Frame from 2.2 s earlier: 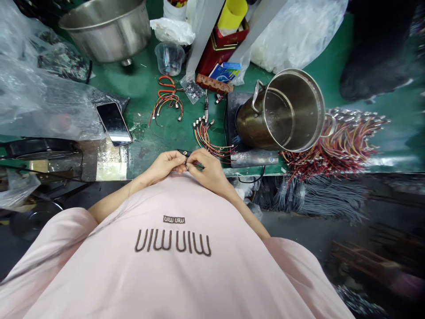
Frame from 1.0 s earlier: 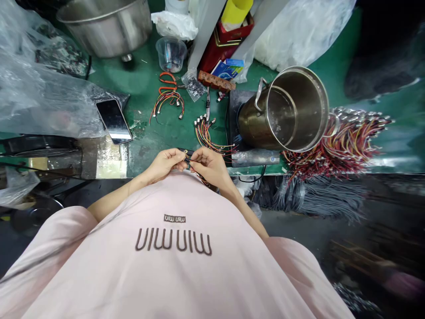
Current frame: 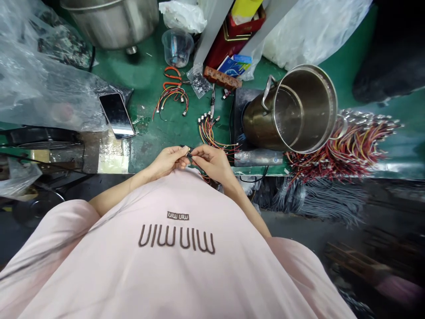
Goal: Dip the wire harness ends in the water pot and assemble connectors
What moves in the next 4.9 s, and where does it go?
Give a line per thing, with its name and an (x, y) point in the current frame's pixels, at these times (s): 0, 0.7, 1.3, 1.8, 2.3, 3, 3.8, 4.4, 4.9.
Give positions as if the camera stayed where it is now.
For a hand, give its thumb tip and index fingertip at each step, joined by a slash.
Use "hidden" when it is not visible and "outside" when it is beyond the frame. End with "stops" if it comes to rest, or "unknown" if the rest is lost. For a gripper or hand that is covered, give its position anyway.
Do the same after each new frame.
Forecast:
red, yellow and black wire harness: (199, 172) (192, 162) (201, 172) (201, 172) (193, 158) (193, 155) (192, 154) (196, 156) (197, 157)
left hand: (192, 145)/(187, 157) (194, 150)/(186, 160) (195, 152)/(187, 161) (194, 151)/(187, 160) (190, 150)/(187, 156) (192, 145)/(187, 155) (191, 145)/(188, 154) (193, 149)/(190, 154) (190, 151)/(193, 146)

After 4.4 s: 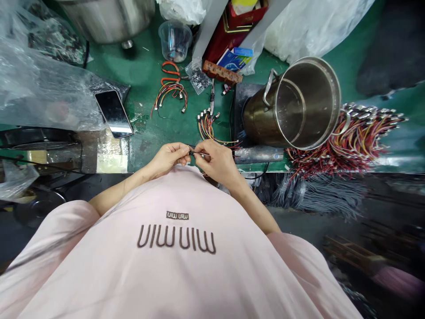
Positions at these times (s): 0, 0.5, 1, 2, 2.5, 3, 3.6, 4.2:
red, yellow and black wire harness: (195, 155) (197, 156) (189, 157) (206, 149) (208, 155) (211, 156) (243, 164) (226, 157)
left hand: (192, 148)/(190, 153) (190, 151)/(192, 145) (186, 151)/(188, 143) (192, 137)/(194, 135) (194, 142)/(196, 139) (198, 143)/(199, 139) (226, 146)/(227, 141) (217, 145)/(218, 139)
right hand: (198, 154)/(196, 156) (200, 159)/(197, 162) (194, 169)/(186, 165) unknown

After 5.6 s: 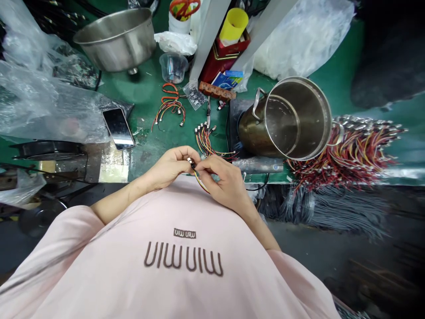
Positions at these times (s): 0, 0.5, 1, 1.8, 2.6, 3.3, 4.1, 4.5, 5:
red, yellow and black wire harness: (199, 177) (199, 175) (194, 166) stops

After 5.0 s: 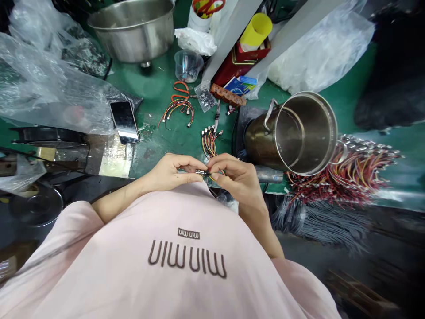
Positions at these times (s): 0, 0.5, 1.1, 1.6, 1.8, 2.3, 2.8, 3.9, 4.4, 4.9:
left hand: (203, 179)/(206, 170) (203, 178)/(205, 170) (201, 178)/(203, 167) (200, 180)/(203, 168) (200, 179)/(203, 168) (201, 179)/(202, 170) (200, 180)/(201, 171) (198, 171)/(198, 162) (199, 171)/(198, 163) (199, 166)/(201, 161)
right hand: (211, 174)/(211, 177) (210, 173)/(210, 175) (212, 172)/(207, 175) (213, 175)/(206, 177) (213, 174)/(205, 177) (212, 174)/(204, 176) (211, 172)/(206, 176) (206, 173)/(196, 172) (207, 171)/(196, 171) (212, 171)/(201, 172)

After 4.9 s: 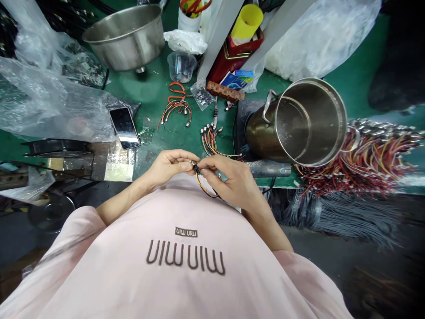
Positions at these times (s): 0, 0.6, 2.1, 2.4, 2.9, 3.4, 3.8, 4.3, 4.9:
red, yellow and black wire harness: (201, 179) (200, 167) (198, 164) (198, 164) (198, 165) (199, 166) (199, 167) (198, 171) (196, 172)
left hand: (194, 165)/(197, 160) (196, 164)/(193, 157) (195, 166)/(191, 158) (194, 165)/(191, 157) (193, 164)/(191, 157) (193, 166)/(191, 158) (194, 168)/(191, 159) (193, 171)/(191, 161) (191, 175)/(189, 164)

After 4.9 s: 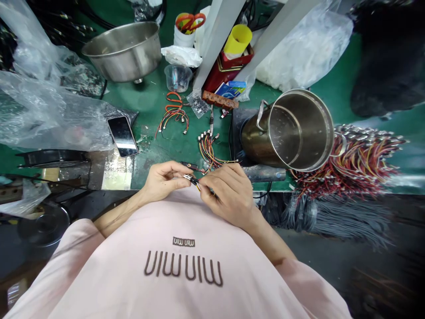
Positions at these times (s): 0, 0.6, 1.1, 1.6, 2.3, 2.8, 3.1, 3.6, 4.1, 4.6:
red, yellow and black wire harness: (197, 183) (197, 183) (197, 182) (195, 180) (195, 181) (193, 179) (203, 182) (229, 144) (214, 152) hidden
red, yellow and black wire harness: hidden hidden hidden hidden hidden hidden hidden hidden (178, 115) (188, 124)
left hand: (191, 185)/(189, 174) (192, 186)/(190, 174) (193, 185)/(190, 174) (193, 184)/(189, 173) (192, 186)/(188, 174) (190, 183)/(187, 173) (192, 179)/(189, 170) (187, 160)/(184, 153) (190, 135)/(184, 130) (188, 133)/(185, 131)
right hand: (202, 181)/(200, 188) (203, 181)/(203, 188) (204, 179)/(202, 188) (201, 177)/(200, 187) (201, 179)/(200, 188) (200, 180)/(197, 187) (204, 192)/(194, 174) (227, 148)/(223, 147) (212, 154)/(211, 153) (215, 152)/(217, 141)

